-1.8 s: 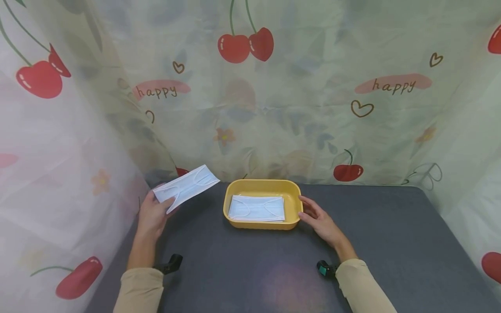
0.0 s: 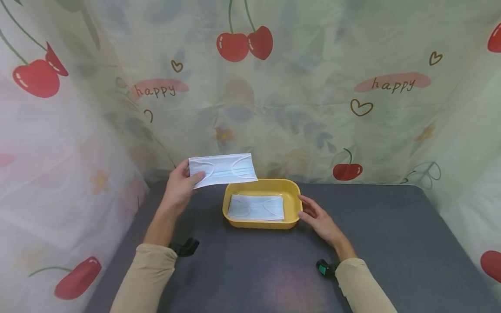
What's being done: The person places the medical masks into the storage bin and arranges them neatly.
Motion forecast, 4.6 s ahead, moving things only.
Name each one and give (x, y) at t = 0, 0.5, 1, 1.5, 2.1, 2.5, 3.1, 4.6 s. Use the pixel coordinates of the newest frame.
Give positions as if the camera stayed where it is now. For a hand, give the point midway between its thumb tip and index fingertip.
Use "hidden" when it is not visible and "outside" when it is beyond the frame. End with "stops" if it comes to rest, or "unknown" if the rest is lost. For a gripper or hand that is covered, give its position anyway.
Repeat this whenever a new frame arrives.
light blue medical mask: (222, 170) (238, 174) (247, 177) (254, 184) (259, 197) (259, 200) (258, 202) (256, 208)
left hand: (206, 165) (220, 166) (231, 169) (236, 175) (243, 184) (244, 186) (240, 187) unknown

